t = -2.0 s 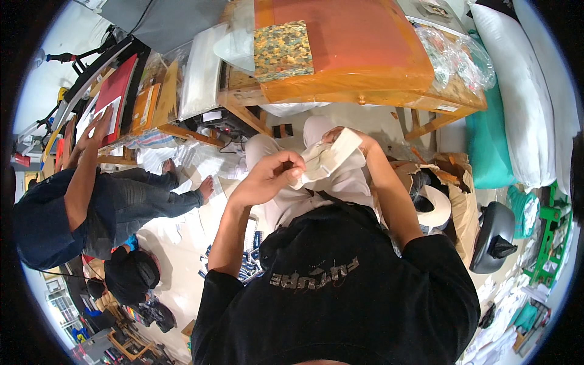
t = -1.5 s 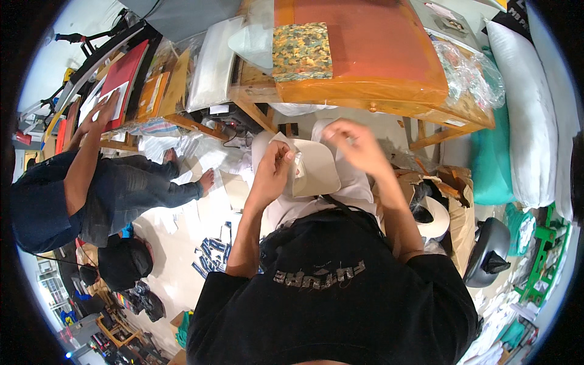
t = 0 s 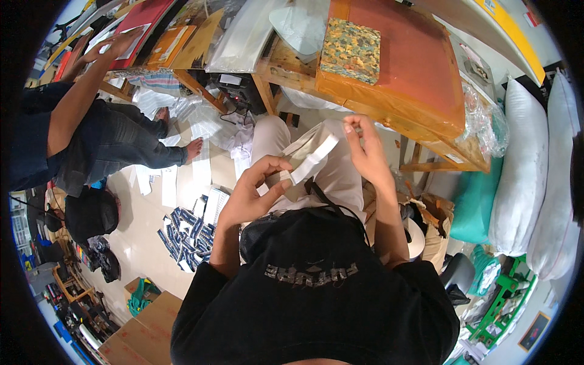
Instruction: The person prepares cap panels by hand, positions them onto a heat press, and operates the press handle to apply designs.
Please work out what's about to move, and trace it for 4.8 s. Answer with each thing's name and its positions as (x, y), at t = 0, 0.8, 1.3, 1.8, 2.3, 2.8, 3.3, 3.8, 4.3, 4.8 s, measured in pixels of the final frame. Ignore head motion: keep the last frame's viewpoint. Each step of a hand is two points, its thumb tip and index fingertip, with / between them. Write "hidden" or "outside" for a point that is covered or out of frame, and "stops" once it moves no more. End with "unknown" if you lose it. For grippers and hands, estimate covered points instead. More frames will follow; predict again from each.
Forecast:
beige visor cap: (308, 157) (288, 178) (306, 162) (301, 137) (293, 44) (288, 47) (288, 44) (285, 44) (296, 39) (301, 37)
left hand: (289, 185)/(288, 168) (265, 176)/(274, 162) (297, 165)/(286, 149) (283, 149)/(282, 150) (324, 26)/(303, 25) (320, 32)/(299, 33) (313, 30)/(294, 30) (312, 30)/(296, 31) (310, 30)/(293, 29) (315, 29)/(298, 28)
right hand: (346, 130)/(346, 120) (370, 155)/(371, 140) (308, 167)/(312, 158) (356, 115)/(359, 116) (391, 46)/(393, 57) (356, 52)/(358, 29) (390, 71)/(392, 53) (400, 57)/(404, 60) (440, 79)/(437, 87) (486, 125)/(486, 127)

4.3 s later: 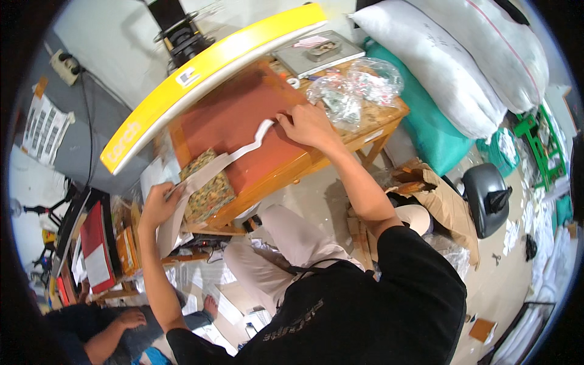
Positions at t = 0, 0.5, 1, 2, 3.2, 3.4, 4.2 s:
beige visor cap: (181, 201) (181, 199) (182, 199) (185, 211) (182, 216) stops
small red and green logo transfer: hidden hidden hidden (217, 170) (202, 178) stops
left hand: (181, 188)/(174, 196) (182, 186)/(175, 193) (185, 183)/(178, 190) (189, 184)/(182, 193) stops
right hand: (285, 117)/(293, 121) (373, 78)/(375, 78) (375, 77)/(379, 75) (208, 170)/(197, 172) (219, 192)/(210, 170) (218, 192)/(209, 170) (217, 189)/(209, 165)

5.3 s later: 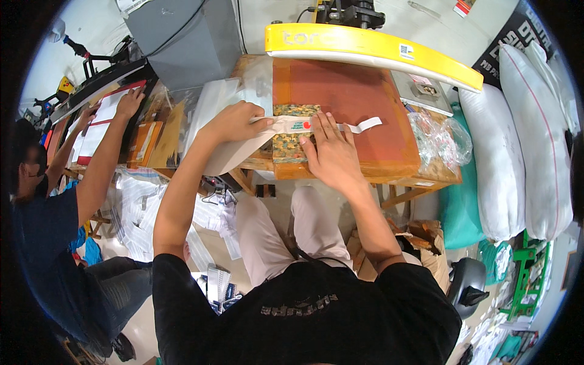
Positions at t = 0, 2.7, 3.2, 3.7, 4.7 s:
beige visor cap: (246, 146) (245, 150) (238, 155) (239, 149) (243, 145)
yellow heat press top plate with handle: (379, 49) hidden (350, 107) (353, 112) (349, 123)
left hand: (270, 123)/(255, 125) (272, 124)/(257, 128) (266, 126)/(255, 132) (263, 121)/(254, 122) outside

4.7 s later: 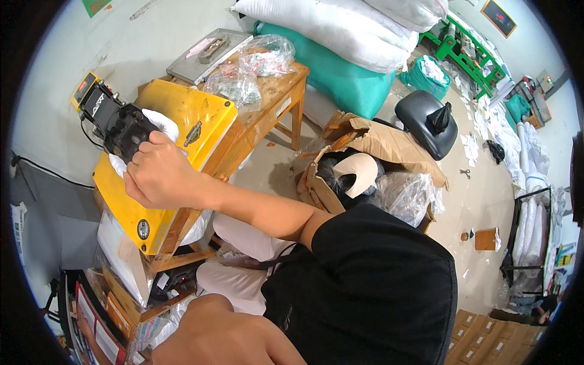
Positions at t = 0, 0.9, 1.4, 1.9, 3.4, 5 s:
yellow heat press top plate with handle: (164, 160) (154, 172) (143, 183) (149, 187) (138, 181) (135, 184)
right hand: (132, 178)/(146, 179) (133, 179)/(145, 178) (133, 167)/(148, 170) stops

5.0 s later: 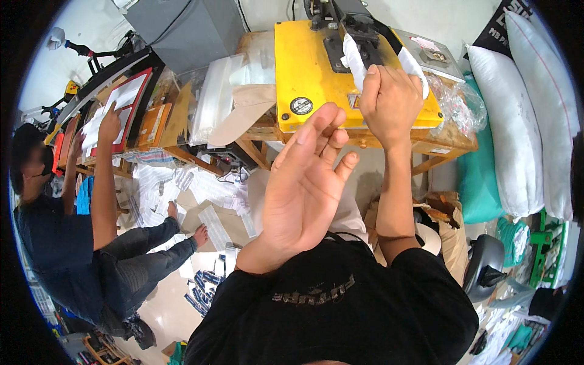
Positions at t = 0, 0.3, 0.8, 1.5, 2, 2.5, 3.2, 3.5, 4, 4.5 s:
yellow heat press top plate with handle: (351, 78) (351, 76) (336, 74) (328, 79) (332, 75) (332, 72) (334, 75) (336, 75) (344, 67) (338, 61)
left hand: (293, 134)/(324, 105) (304, 148)/(324, 125) (173, 321)/(246, 328) (253, 349)/(292, 353) (288, 196)/(288, 190) (266, 192)/(259, 187) (274, 207)/(268, 201) (278, 199)/(273, 197) (248, 111)/(252, 105) (247, 102)/(244, 94)
right hand: (373, 69)/(373, 85) (374, 70)/(373, 83) (379, 67)/(379, 77) (377, 65)/(378, 77) (380, 68)/(382, 82) (382, 69)/(383, 83) (381, 67)/(383, 79) (381, 69)/(382, 83) (382, 67)/(385, 84) outside

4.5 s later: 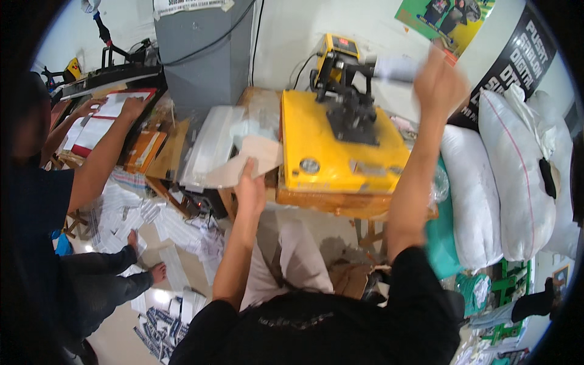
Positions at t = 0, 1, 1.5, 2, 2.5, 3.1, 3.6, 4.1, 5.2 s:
beige visor cap: (248, 161) (198, 177) (222, 174) (273, 250) (276, 226) (269, 153) (268, 151) (265, 149) (261, 148)
yellow heat press top plate with handle: (345, 141) (383, 98) (383, 98) (383, 98) (383, 98) (383, 98) (383, 98) (383, 98) (367, 95)
left hand: (253, 158)/(250, 149) (179, 161)/(191, 148) (171, 187)/(186, 186) (193, 204)/(211, 189) (249, 223)/(232, 182) (249, 164)/(267, 139) (251, 161)/(267, 134) (254, 162)/(262, 134) (256, 161)/(263, 135)
right hand: (434, 56)/(436, 60) (286, 171)/(249, 94) (299, 190)/(265, 201) (292, 242)/(286, 242) (267, 202)/(258, 201) (313, 160)/(330, 160) (300, 184)/(297, 157) (309, 182)/(309, 156) outside

